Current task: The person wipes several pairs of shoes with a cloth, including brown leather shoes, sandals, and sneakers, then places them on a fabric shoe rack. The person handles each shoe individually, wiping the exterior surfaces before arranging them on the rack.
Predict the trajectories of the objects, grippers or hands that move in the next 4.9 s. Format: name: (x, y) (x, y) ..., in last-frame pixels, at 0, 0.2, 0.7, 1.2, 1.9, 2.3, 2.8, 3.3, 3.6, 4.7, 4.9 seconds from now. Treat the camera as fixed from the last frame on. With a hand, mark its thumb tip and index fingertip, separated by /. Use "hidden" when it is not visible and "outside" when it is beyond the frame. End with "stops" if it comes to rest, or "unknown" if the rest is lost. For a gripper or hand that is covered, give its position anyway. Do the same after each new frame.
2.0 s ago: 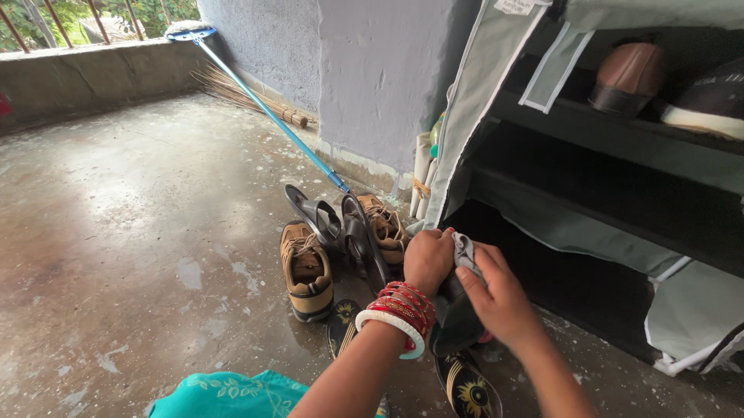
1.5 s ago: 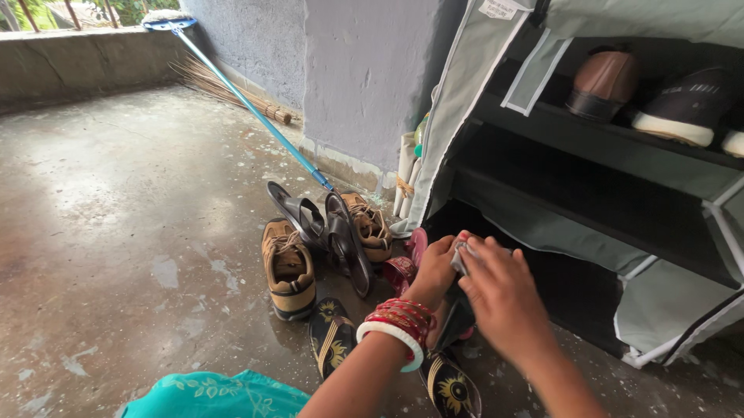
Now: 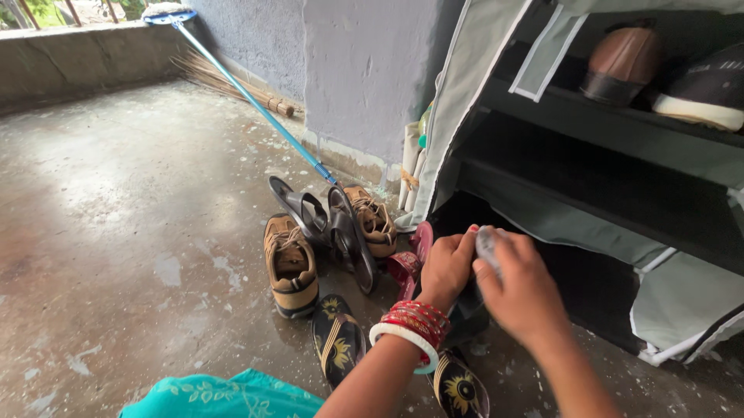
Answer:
brown leather shoe: (470, 304) (485, 282) (481, 282) (474, 287) (486, 283) (479, 286) (487, 287) (486, 295) (495, 301) (443, 313) (435, 302)
small grey cloth: (487, 246) (503, 234) (497, 235) (482, 240) (504, 241) (493, 236) (498, 241) (496, 243) (493, 251) (486, 272) (433, 284)
left hand: (474, 226)/(476, 247) (475, 231)/(476, 259) (474, 229)/(474, 259) (471, 228)/(473, 257) (470, 228)/(470, 260) (468, 230)/(479, 258) (473, 241)/(481, 269) (476, 243)/(485, 273) (501, 251)/(483, 274) (431, 334)/(423, 285) (416, 328)/(408, 290)
right hand: (486, 262)/(497, 238) (503, 248)/(489, 244) (499, 247)/(490, 241) (488, 250)/(484, 237) (506, 251)/(493, 237) (495, 246)/(481, 250) (501, 249)/(484, 244) (502, 248)/(482, 252) (519, 246)/(502, 270) (489, 273)/(482, 270) (437, 289)/(432, 270)

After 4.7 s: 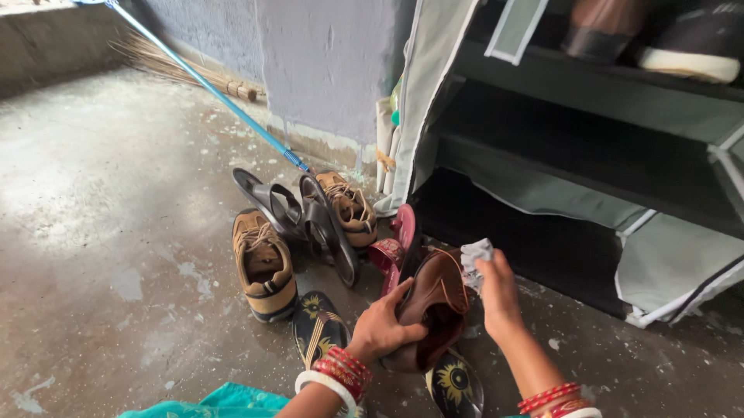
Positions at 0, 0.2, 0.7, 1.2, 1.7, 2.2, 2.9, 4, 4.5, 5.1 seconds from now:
brown leather shoe: (431, 308) (422, 295) (429, 295) stops
small grey cloth: (474, 259) (418, 277) (442, 267) (454, 277) (464, 273) (469, 266) (478, 258) (457, 302) (461, 306) (468, 288)
left hand: (420, 333)/(408, 278) (404, 325)/(393, 284) (411, 320)/(410, 270) (418, 313)/(408, 265) (412, 310)/(408, 266) stops
right hand: (478, 260)/(470, 257) (423, 284)/(417, 263) (442, 274)/(444, 250) (452, 275)/(458, 257) (458, 281)/(465, 267) (465, 272)/(472, 258) (472, 262)/(479, 250) (462, 309)/(451, 300) (464, 310)/(455, 305) (469, 294)/(464, 283)

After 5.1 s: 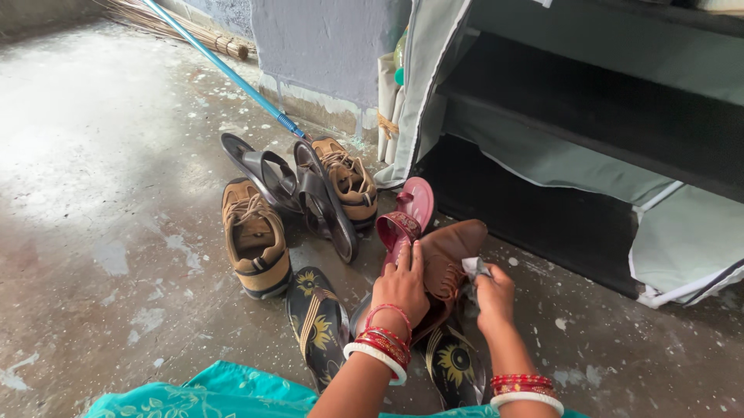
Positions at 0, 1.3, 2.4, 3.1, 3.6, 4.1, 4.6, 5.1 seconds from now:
small grey cloth: (474, 267) (433, 236) (439, 273) (466, 299) (464, 301) (469, 275) (437, 257) (465, 249)
left hand: (415, 289)/(413, 241) (420, 288)/(414, 241) (418, 303)/(421, 248) (428, 356)/(429, 262) (447, 350)/(454, 269) (430, 339)/(449, 287) (424, 308)/(421, 249) (408, 296)/(406, 249)
right hand: (475, 273)/(470, 262) (450, 237)/(432, 229) (450, 278)/(449, 260) (462, 307)/(463, 303) (460, 303)/(462, 295) (466, 282)/(471, 273) (440, 269)/(439, 257) (462, 253)/(465, 238)

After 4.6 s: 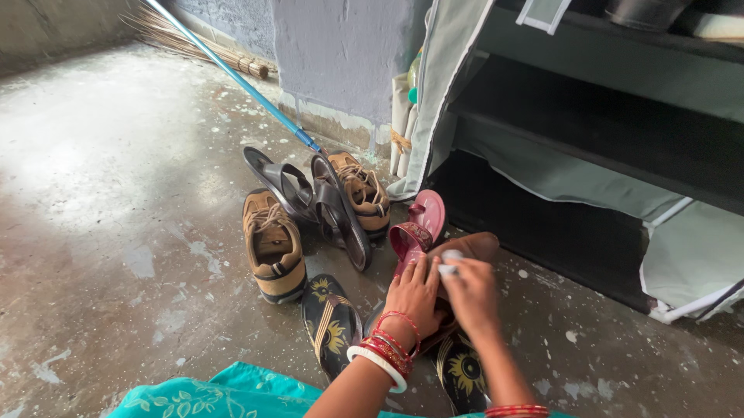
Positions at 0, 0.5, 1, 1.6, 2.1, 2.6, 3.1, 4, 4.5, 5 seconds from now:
brown leather shoe: (448, 284) (449, 285) (456, 282) (455, 285) (449, 281) (446, 285) (489, 281) (479, 274) (461, 298) (464, 300)
small grey cloth: (450, 264) (477, 256) (501, 261) (504, 242) (477, 297) (474, 325) (539, 260) (511, 233) (499, 236) (513, 227)
left hand: (437, 313)/(434, 255) (421, 301)/(420, 255) (424, 302)/(419, 253) (423, 299)/(420, 255) (443, 321)/(436, 293) (412, 342)/(407, 343) (502, 230)/(477, 246) (473, 200)/(470, 224) (465, 194)/(470, 223) (473, 197)/(472, 217)
right hand: (452, 275)/(452, 263) (474, 261)/(477, 245) (494, 264)/(503, 250) (496, 249)/(502, 234) (474, 299)/(475, 297) (475, 320)/(471, 309) (538, 262)/(522, 227) (525, 250)/(496, 231) (499, 267)/(488, 234) (501, 262)/(496, 225)

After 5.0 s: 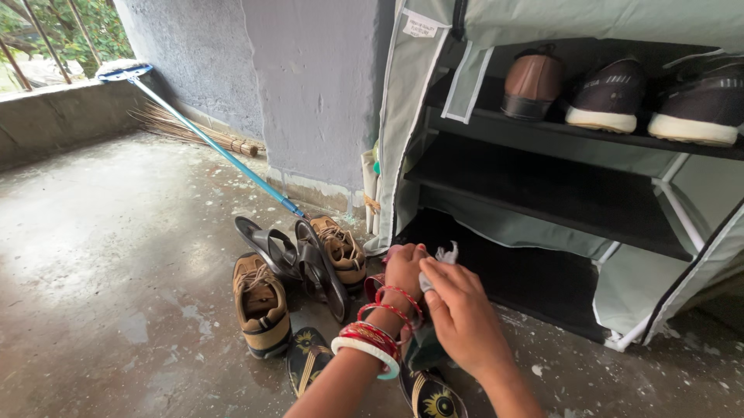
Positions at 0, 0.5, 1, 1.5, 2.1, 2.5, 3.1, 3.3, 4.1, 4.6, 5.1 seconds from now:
brown leather shoe: (423, 331) (438, 314) (473, 326) (470, 229) (503, 186) (561, 157) (590, 175) (587, 173) (578, 149) (547, 85) (543, 93)
brown leather shoe: (531, 85) (531, 85) (531, 85) (531, 85) (531, 85) (531, 85) (528, 100) (526, 95) (507, 98) (483, 89) (480, 97)
small grey cloth: (439, 262) (468, 347) (500, 312) (522, 276) (544, 237) (607, 216) (658, 234) (665, 231) (651, 179) (586, 94) (577, 98)
left hand: (422, 244)/(423, 260) (431, 250)/(423, 285) (486, 254)/(471, 291) (548, 272)/(522, 277) (503, 201)/(487, 176) (549, 161)/(531, 143) (536, 124)/(529, 72) (537, 112)/(534, 55) (517, 91)/(499, 65) (490, 88)/(471, 63) (488, 93)/(471, 65)
right hand: (432, 289)/(429, 262) (460, 299)/(442, 299) (454, 329)/(472, 279) (488, 328)/(511, 253) (528, 249)/(521, 248) (588, 227)/(585, 226) (634, 236)/(640, 245) (641, 236)/(647, 243) (591, 216)/(628, 185) (528, 121)/(573, 75) (524, 117)/(567, 80)

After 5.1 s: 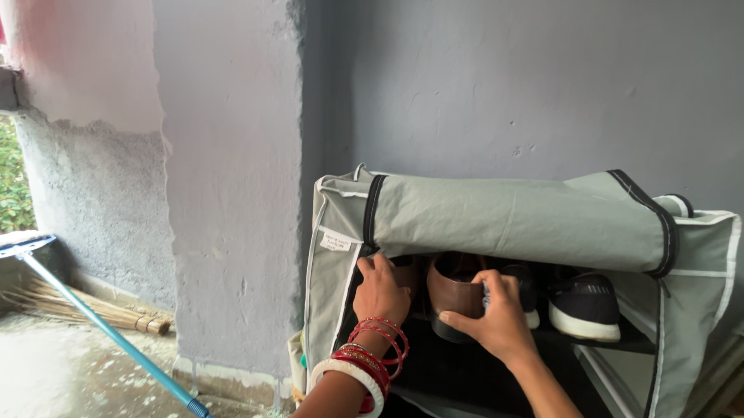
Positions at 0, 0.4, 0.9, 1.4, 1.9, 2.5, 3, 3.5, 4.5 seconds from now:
brown leather shoe: (456, 293) (476, 309) (487, 346) (488, 365) (498, 370) (433, 286) (387, 268) (383, 271) (385, 281)
brown leather shoe: (403, 276) (408, 287) (408, 335) (396, 363) outside (390, 394) (394, 375) (406, 376) (452, 322)
small grey cloth: (486, 298) (520, 331) (546, 394) outside outside (469, 298) (432, 278) (406, 265) outside
left hand: (406, 292)/(387, 267) (417, 312)/(392, 288) (416, 390)/(389, 360) outside outside outside outside outside (463, 400)/(437, 367)
right hand: (443, 318)/(474, 280) (467, 354)/(501, 306) (486, 415)/(528, 362) outside/(534, 403) outside/(545, 388) (421, 320)/(456, 280) (376, 281)/(406, 242) (383, 279)/(403, 245) outside/(468, 342)

